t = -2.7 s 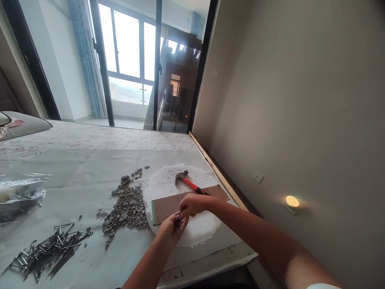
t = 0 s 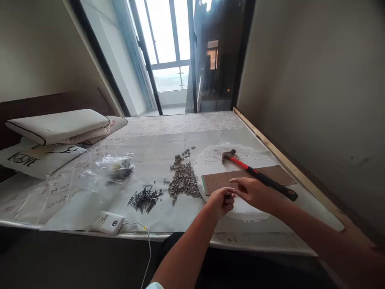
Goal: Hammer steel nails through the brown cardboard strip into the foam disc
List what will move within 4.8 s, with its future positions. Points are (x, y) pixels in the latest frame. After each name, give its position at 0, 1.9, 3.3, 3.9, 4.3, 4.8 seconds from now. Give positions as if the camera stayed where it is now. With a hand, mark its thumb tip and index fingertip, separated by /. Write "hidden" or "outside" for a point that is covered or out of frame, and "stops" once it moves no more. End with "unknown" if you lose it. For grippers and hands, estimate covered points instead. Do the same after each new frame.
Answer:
small bunch of steel nails: (229, 197) hidden (247, 199) (226, 194) (223, 193) (222, 193)

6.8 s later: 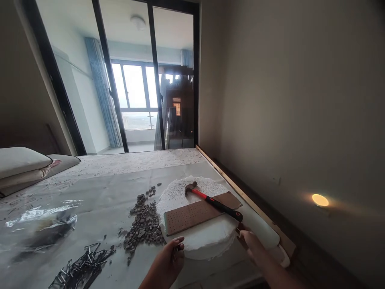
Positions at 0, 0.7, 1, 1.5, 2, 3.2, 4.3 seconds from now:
small bunch of steel nails: (176, 250) (177, 259) (172, 264) (186, 272) hidden hidden (160, 259)
left hand: (181, 242)/(181, 239) (184, 254)/(185, 240) (179, 261)/(181, 251) (195, 260)/(197, 259) (193, 261)/(193, 258) (160, 256)/(165, 252) (167, 260)/(167, 260)
right hand: (240, 235)/(243, 234) outside/(233, 287) outside outside (252, 238)/(248, 231) (238, 272)/(238, 281) (247, 281)/(247, 288)

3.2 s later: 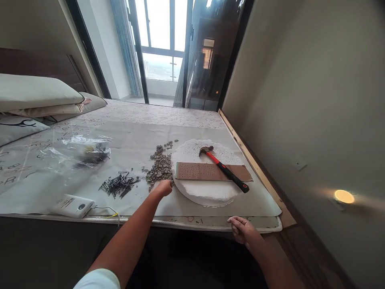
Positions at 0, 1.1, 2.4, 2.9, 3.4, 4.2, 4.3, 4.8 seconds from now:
claw hammer with red and black handle: (221, 165) (221, 165) (218, 160) (223, 160) (242, 174) (232, 181) (231, 185) (226, 188)
steel nail: hidden hidden (195, 195) (197, 166) (198, 167) (198, 170) stops
left hand: (169, 191)/(172, 190) (173, 195)/(173, 194) (200, 195)/(197, 198) (198, 165)/(198, 167) (199, 167)/(199, 170) (199, 170)/(199, 172) stops
right hand: (231, 218)/(228, 222) (238, 225)/(235, 228) (231, 180)/(232, 173) (229, 174)/(232, 176) (249, 210)/(250, 205) (250, 223)/(248, 217) (249, 225)/(246, 220) (248, 227)/(244, 220)

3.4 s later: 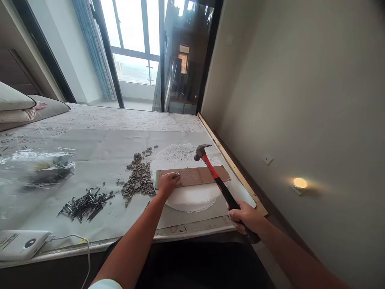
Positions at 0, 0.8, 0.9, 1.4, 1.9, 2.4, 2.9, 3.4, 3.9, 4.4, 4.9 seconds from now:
claw hammer with red and black handle: (218, 181) (209, 189) (208, 193) (204, 198) (210, 188) (207, 193) (200, 207) (202, 215) (199, 215) (198, 213) (202, 210)
left hand: (180, 176)/(180, 179) (180, 179)/(180, 181) (180, 179)/(180, 182) (180, 179)/(180, 181) (180, 180)/(180, 182) (179, 182)/(180, 185) (170, 175)/(172, 175) (144, 173)/(148, 179) (148, 213)/(147, 212) (147, 211)/(146, 212) (165, 220)/(173, 214)
right hand: (228, 215)/(229, 210) (229, 229)/(227, 223) (228, 232)/(225, 226) (227, 235)/(223, 227) (227, 231)/(225, 224) (227, 235)/(225, 228) (221, 242)/(219, 235) (212, 252)/(209, 244) (205, 253)/(203, 247) (204, 252)/(201, 245) (206, 246)/(205, 240)

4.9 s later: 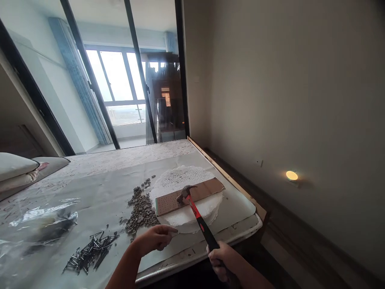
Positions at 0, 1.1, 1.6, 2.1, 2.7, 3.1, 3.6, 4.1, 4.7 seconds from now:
claw hammer with red and black handle: (201, 222) (215, 217) (216, 217) (216, 217) (216, 218) (216, 217) (210, 210) (199, 205) (199, 202)
steel nail: (176, 233) (182, 195) (182, 196) (182, 198) (182, 199) (182, 200) (181, 201) stops
left hand: (170, 240)/(176, 233) (184, 193)/(183, 199) (183, 197)/(183, 202) unknown
right hand: (211, 257)/(210, 252) (224, 247)/(222, 245) (224, 246)/(224, 247) (224, 248)/(225, 249) (225, 246)/(226, 248) (224, 245)/(226, 246) (222, 240)/(224, 240) (213, 236)/(215, 234) (216, 234)/(216, 230)

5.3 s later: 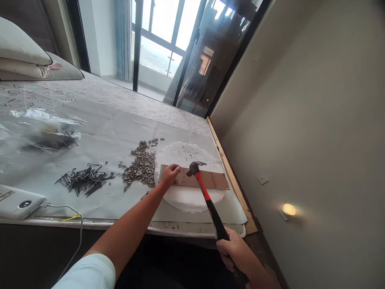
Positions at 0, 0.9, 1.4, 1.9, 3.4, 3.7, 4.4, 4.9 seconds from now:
claw hammer with red and black handle: (210, 206) (221, 219) (217, 216) (217, 214) (218, 215) (217, 215) (223, 207) (220, 199)
steel nail: hidden hidden (159, 179) (187, 174) (191, 176) (190, 179) (188, 178) (186, 178)
left hand: (180, 167)/(180, 170) (150, 197)/(146, 197) (160, 179)/(156, 180) (190, 172)/(183, 184) (193, 176)/(185, 180) (193, 177)/(186, 182) (189, 178)/(189, 179) (187, 179)/(189, 179)
right hand: (216, 244)/(218, 241) (219, 250)/(217, 245) (215, 247)/(212, 243) (216, 247)/(213, 243) (218, 247)/(214, 244) (218, 248)/(215, 245) (232, 247)/(232, 246) (227, 244)/(228, 242)

